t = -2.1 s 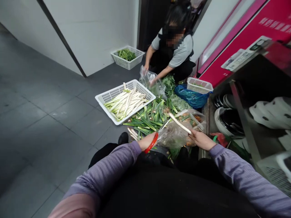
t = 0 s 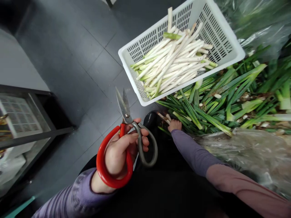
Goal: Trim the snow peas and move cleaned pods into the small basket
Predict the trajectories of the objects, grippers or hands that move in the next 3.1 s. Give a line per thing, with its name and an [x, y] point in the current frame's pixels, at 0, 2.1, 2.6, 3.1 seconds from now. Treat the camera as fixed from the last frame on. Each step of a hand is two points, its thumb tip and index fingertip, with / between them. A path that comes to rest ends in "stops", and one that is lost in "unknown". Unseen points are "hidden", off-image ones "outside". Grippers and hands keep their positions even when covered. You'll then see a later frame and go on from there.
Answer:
scissors with red and gray handles: [128, 126] outside outside outside
bunch of white scallion stalks: [166, 119] outside hidden outside
right hand: [170, 126]/[172, 122] outside outside outside

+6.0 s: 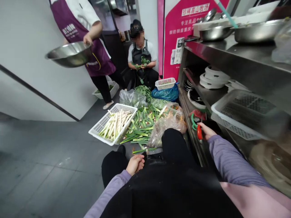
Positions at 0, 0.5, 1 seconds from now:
left hand: [143, 156]/[143, 157] [138, 162]/[140, 161] [125, 143]/[127, 142]

